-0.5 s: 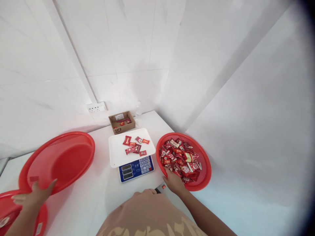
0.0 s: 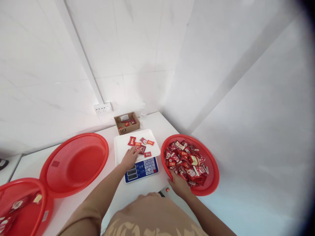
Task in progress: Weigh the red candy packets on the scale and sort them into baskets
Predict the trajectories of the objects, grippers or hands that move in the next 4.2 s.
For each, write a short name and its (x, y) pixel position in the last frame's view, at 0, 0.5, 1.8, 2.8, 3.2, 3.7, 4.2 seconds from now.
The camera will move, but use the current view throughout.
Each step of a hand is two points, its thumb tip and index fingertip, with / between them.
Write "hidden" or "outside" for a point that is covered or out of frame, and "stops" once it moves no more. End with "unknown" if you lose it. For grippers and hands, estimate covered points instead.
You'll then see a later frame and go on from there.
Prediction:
dark red candy packet: (142, 149) (142, 149) (142, 149) hidden hidden (128, 152) (98, 160)
left hand: (136, 156)/(140, 150) (105, 150)/(100, 146) (107, 147)/(108, 145) (141, 154)/(145, 152) (139, 156)/(143, 152) (127, 154)/(130, 154) (99, 161)/(101, 160)
right hand: (170, 178)/(169, 170) (170, 178)/(169, 170) (170, 178)/(169, 170) (171, 180)/(168, 170) (171, 179)/(168, 170) (171, 179)/(170, 170) (152, 152)/(150, 146)

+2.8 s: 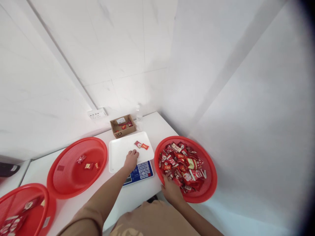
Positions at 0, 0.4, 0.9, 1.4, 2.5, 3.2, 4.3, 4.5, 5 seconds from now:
pink and white candy packet: (138, 144) (138, 144) (138, 144) (138, 144) (128, 151) (82, 172) stops
dark red candy packet: hidden hidden (122, 157) (94, 166) (93, 175) stops
left hand: (134, 159)/(139, 156) (132, 161)/(137, 156) (120, 159)/(123, 159) (93, 166)/(96, 165) (103, 172)/(105, 167) (105, 168)/(106, 164) (121, 159)/(120, 152) (122, 160)/(121, 154) (126, 169)/(126, 163)
right hand: (164, 185)/(163, 175) (164, 185)/(163, 175) (164, 184)/(164, 175) (144, 157)/(144, 150) (121, 152)/(121, 148) (163, 169)/(171, 160) (172, 148)/(176, 143) (172, 155)/(175, 148) (165, 163)/(167, 161)

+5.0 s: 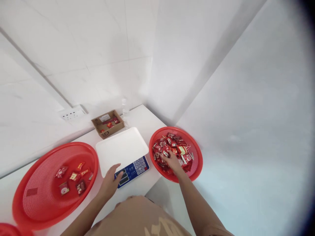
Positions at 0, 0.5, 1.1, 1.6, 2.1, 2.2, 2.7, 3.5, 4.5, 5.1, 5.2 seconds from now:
cream and brown candy packet: hidden (135, 168) (127, 146) stops
red candy packet with white label: hidden (126, 167) (118, 172) (118, 153) stops
large red and cream snack packet: hidden hidden hidden hidden hidden hidden hidden hidden hidden (137, 158) (120, 174)
large red and cream snack packet: hidden hidden hidden hidden hidden hidden hidden hidden hidden (137, 160) (121, 176)
left hand: (122, 171)/(122, 165) (124, 170)/(127, 170) (114, 174)/(116, 172) (129, 174)/(131, 174) (117, 180)/(119, 178) (118, 179)/(119, 177) (115, 178)/(117, 177) (116, 180)/(117, 179) (114, 181)/(116, 180) (120, 187)/(122, 179) (118, 185)/(122, 179)
right hand: (161, 155)/(162, 153) (129, 178)/(130, 169) (134, 158)/(136, 160) (126, 173)/(126, 165) (167, 172)/(169, 161) (164, 171)/(167, 159) (166, 155)/(167, 149) (166, 154)/(167, 151) unknown

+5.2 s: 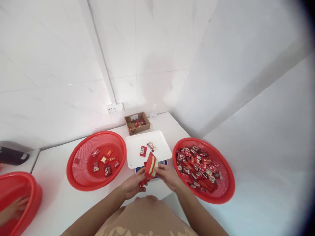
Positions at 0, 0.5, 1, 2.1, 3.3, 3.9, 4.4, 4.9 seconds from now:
large red and cream snack packet: (152, 165) (149, 158) (145, 160) (145, 160) (146, 159) (151, 152) (161, 145) (155, 146)
large red and cream snack packet: (150, 168) (135, 173) (141, 181) (143, 174) (131, 174) (126, 177) (128, 177) (129, 178)
left hand: (148, 174)/(149, 172) (133, 167)/(136, 177) (141, 175)/(142, 182) (140, 169)/(139, 171) (133, 168)/(136, 169) (128, 170)/(131, 171) (130, 170)/(133, 172) (132, 171)/(134, 172)
right hand: (157, 167)/(156, 169) (153, 162)/(153, 161) (144, 173)/(144, 175) (143, 171)/(142, 170) (146, 172)/(143, 164) (155, 155)/(151, 150) (160, 152)/(158, 144) (179, 154)/(179, 149)

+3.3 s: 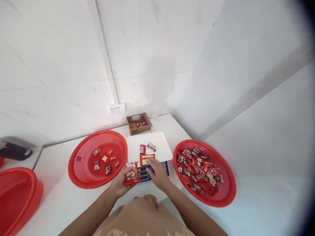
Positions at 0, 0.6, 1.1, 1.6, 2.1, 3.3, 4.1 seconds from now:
large red and cream snack packet: (147, 159) (151, 153) (162, 146) (156, 147) stops
left hand: (134, 167)/(136, 168) (129, 169)/(131, 170) (131, 169)/(133, 171) (132, 170)/(134, 172) (135, 171)/(137, 172) (135, 171)/(137, 174) (132, 173)/(134, 175)
right hand: (146, 172)/(143, 164) (155, 156)/(151, 150) (160, 152)/(159, 145) (180, 155)/(180, 150) unknown

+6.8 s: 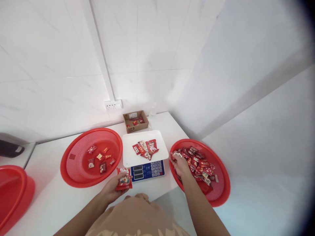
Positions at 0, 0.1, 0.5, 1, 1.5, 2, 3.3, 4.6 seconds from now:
large red and cream snack packet: (124, 178) (124, 179) (122, 180) (122, 179) (125, 179) (122, 179) (144, 176) hidden
red and white candy packet: (177, 155) (173, 157) (166, 156) (156, 154) (174, 160) (162, 158) hidden hidden
left hand: (127, 172)/(128, 175) (128, 172)/(129, 175) (125, 173)/(127, 175) (125, 173)/(127, 175) (128, 172)/(130, 175) (125, 173)/(127, 175) (150, 178)/(145, 162) unknown
right hand: (171, 154)/(172, 154) (169, 157)/(170, 156) (141, 161)/(137, 158) (155, 155)/(154, 152) (171, 161)/(171, 160) (159, 158)/(160, 158) (145, 173)/(140, 174) (170, 171)/(175, 163)

